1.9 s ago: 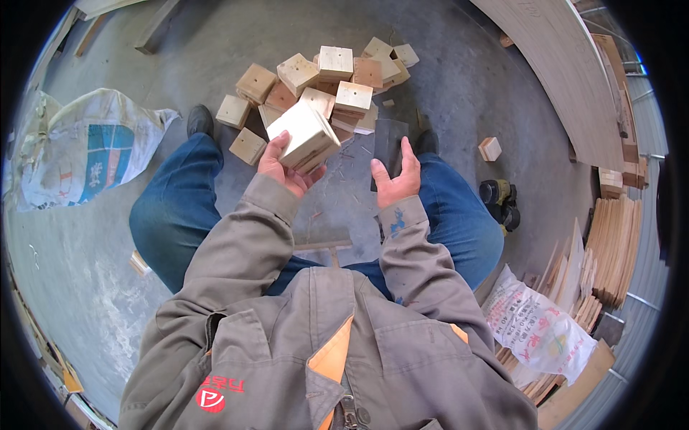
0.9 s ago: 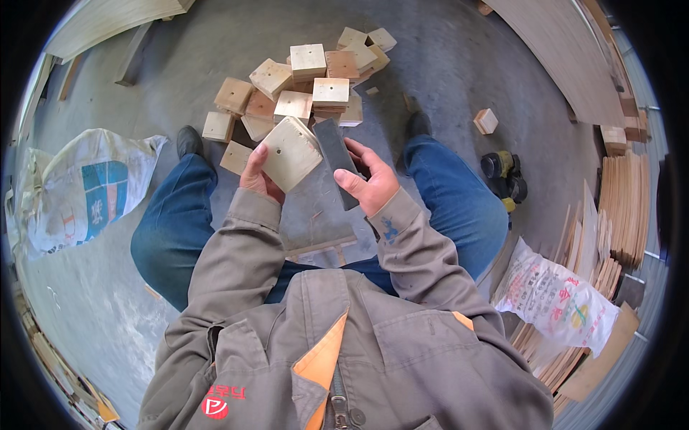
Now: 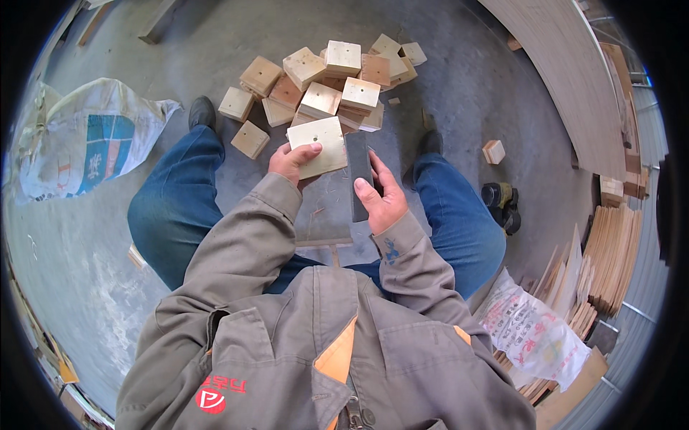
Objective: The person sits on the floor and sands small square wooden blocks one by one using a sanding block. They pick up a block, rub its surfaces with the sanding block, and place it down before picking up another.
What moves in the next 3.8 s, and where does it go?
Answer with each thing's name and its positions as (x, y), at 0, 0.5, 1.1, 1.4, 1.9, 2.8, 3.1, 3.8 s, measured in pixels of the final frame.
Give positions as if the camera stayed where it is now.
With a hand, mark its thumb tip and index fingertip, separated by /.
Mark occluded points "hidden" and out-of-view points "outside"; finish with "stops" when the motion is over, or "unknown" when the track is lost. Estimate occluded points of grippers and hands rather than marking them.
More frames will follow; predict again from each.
pale plywood block with a hole: (318, 147) (324, 156) (314, 149) (329, 161) (325, 155) (334, 152) (338, 157) (338, 138)
dark gray sanding block: (360, 174) (364, 179) (359, 192) (369, 131) (387, 136) (395, 176) (384, 175) (370, 187)
left hand: (314, 144)/(311, 138) (316, 154)/(321, 147) (308, 148)/(315, 141) (326, 163)/(334, 148) (310, 152)/(332, 137) (331, 188)/(329, 122) (332, 194)/(329, 126) (336, 177)/(315, 110)
right hand: (358, 183)/(367, 154) (366, 185)/(370, 160) (359, 203)/(369, 173) (366, 142)/(379, 122) (388, 138)/(392, 122) (399, 185)/(405, 158) (390, 184)/(394, 153) (370, 190)/(381, 171)

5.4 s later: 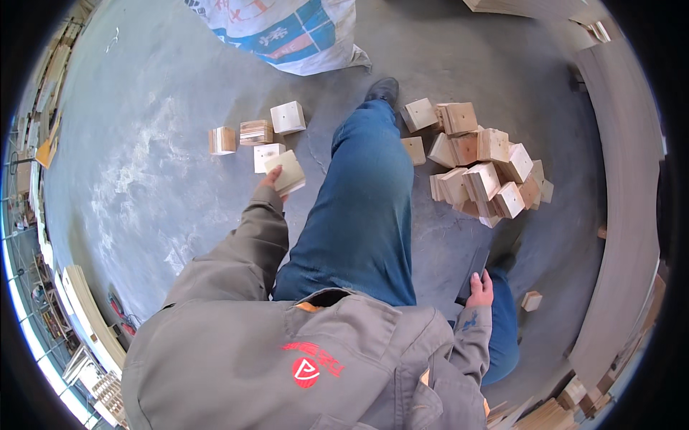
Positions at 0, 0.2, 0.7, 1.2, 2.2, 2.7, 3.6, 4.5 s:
pale plywood block with a hole: (285, 172) (306, 172) (298, 155) (296, 146) hidden hidden hidden hidden
dark gray sanding block: (474, 274) (468, 277) (457, 268) (456, 268) (497, 272) (528, 283) (520, 292) (524, 279)
light square wooden block with a hole: (483, 181) (483, 181) (483, 181) (483, 181) (483, 181) (483, 181) (473, 175) (491, 213)
left hand: (274, 164)/(277, 167) (298, 165)/(299, 171) (295, 165)/(299, 176) (291, 153)/(298, 157) (294, 114)/(289, 108) (394, 19)/(387, 12) (461, 164)/(451, 163) (470, 215)/(467, 172)
right hand: (474, 274)/(481, 268) (470, 276)/(478, 270) (456, 271)/(468, 262) (455, 271)/(467, 261) (495, 280)/(507, 267) (530, 293)/(536, 279) (520, 304)/(525, 289) (519, 287)/(534, 278)

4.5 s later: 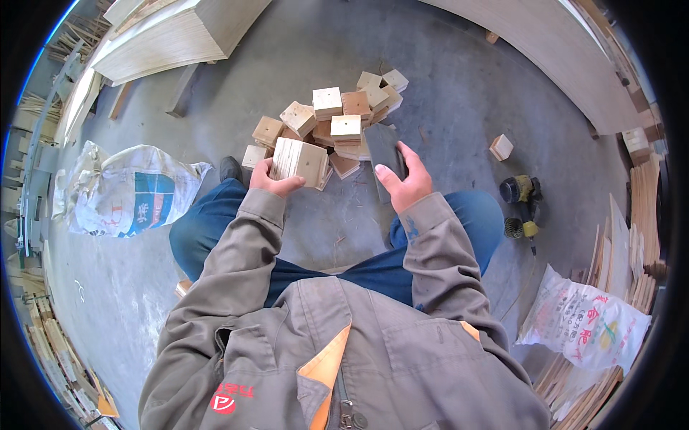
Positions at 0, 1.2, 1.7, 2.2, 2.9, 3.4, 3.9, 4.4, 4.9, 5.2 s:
dark gray sanding block: (383, 158) (366, 159) (343, 179) (368, 167) (355, 179) (350, 182) (359, 158) (359, 157) (363, 155) (358, 172)
light square wooden block with a hole: (299, 162) (317, 193) (313, 186) (311, 178) (320, 177) (313, 176) (327, 190) (330, 193) (333, 192) (318, 181)
left hand: (299, 179)/(276, 160) (300, 199)/(304, 177) (290, 173)/(307, 169) (304, 177)/(309, 171) (323, 186)/(320, 169) (313, 179)/(313, 169) (325, 195)/(317, 169) (328, 196)/(321, 173) (331, 197)/(320, 169) (321, 189)/(301, 161)
right hand: (380, 168)/(400, 144) (359, 171)/(378, 145) (342, 181)/(347, 163) (370, 164)/(369, 155) (355, 177)/(359, 163) (352, 184)/(353, 167) (356, 162)/(364, 146) (355, 163)/(364, 148) (361, 157)/(369, 144) (358, 170)/(365, 155)

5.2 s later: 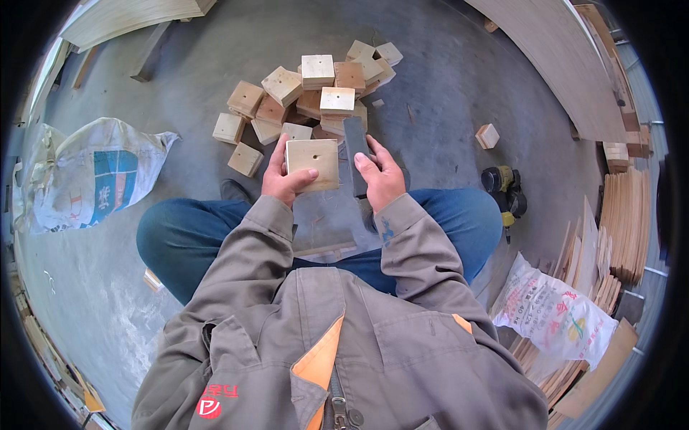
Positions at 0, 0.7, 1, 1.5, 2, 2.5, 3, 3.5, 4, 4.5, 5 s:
dark gray sanding block: (356, 156) (343, 150) (371, 152) (378, 150) (373, 164) (386, 143) (327, 174) (335, 159) (354, 147) (383, 134) (374, 140)
light square wooden block with a hole: (312, 164) (313, 167) (323, 167) (324, 168) (322, 179) (316, 166) (287, 145) (296, 151) (315, 158) (330, 171) (315, 162)
left hand: (315, 174)/(288, 138) (328, 186)/(290, 135) (328, 190)/(303, 144) (321, 189)/(318, 141) (311, 185)/(319, 149) (299, 170)/(311, 147) (274, 152)/(282, 146) (284, 157)/(292, 149) (301, 162)/(311, 154) (304, 166)/(328, 154) (308, 172)/(295, 136)
right hand: (358, 155)/(365, 137) (343, 173)/(354, 140) (370, 163)/(382, 137) (382, 167)/(389, 141) (379, 183)/(379, 151) (390, 150)/(396, 126) (326, 188)/(339, 156) (334, 176)/(348, 147) (351, 157)/(368, 134) (378, 137)/(397, 123) (377, 140)/(383, 129)

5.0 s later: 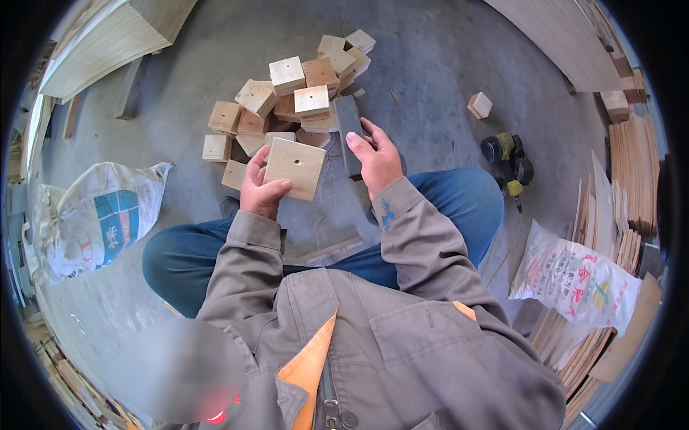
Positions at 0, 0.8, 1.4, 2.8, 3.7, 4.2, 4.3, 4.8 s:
dark gray sanding block: (349, 134) (318, 156) (314, 151) (312, 179) (357, 125) (306, 168) (320, 135) (306, 162)
light square wooden block with a hole: (294, 169) (291, 176) (285, 179) (280, 173) (302, 177) (274, 172) (299, 180) (278, 179)
left hand: (286, 181)/(271, 146) (262, 162)/(280, 155) (281, 171)/(288, 164) (273, 163)/(285, 160) (277, 169)/(304, 154) (263, 164)/(281, 153) (279, 172)/(301, 160) (268, 167)/(286, 154)
right hand: (351, 135)/(357, 121) (320, 161)/(323, 140) (314, 167)/(326, 135) (317, 205)/(322, 164) (351, 133)/(367, 112) (314, 197)/(316, 155) (322, 161)/(334, 124) (311, 187)/(319, 145)

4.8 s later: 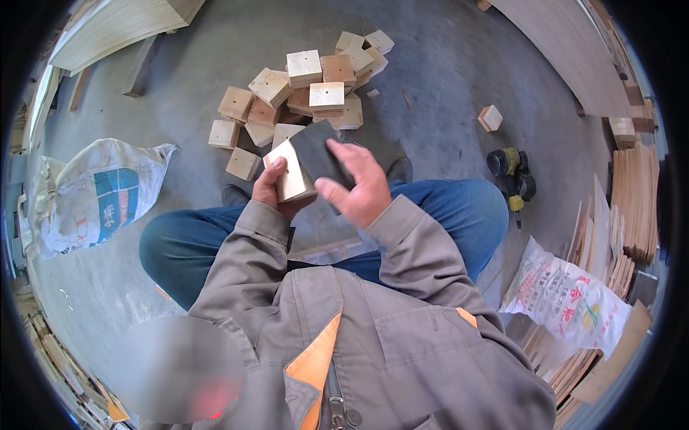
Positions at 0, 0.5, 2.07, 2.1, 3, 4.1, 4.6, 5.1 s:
dark gray sanding block: (321, 158) (376, 133) (344, 151) (343, 150) (331, 147) (333, 146) (329, 161) (326, 171)
light square wooden block with a hole: (287, 172) (320, 189) (294, 154) (292, 154) (298, 167) (309, 174) (301, 172) (294, 168)
left hand: (280, 158)/(298, 148) (309, 187)/(321, 157) (266, 157)/(280, 136) (262, 154)/(279, 137) (291, 160)/(300, 152) (305, 163)/(313, 167) (300, 160)/(306, 164) (293, 158)/(300, 162)
right hand: (323, 184)/(335, 142) (374, 137)/(385, 125) (347, 153)/(347, 136) (345, 155)/(345, 137) (330, 165)/(345, 131) (333, 159)/(343, 135) (329, 172)/(337, 145) (327, 184)/(335, 153)

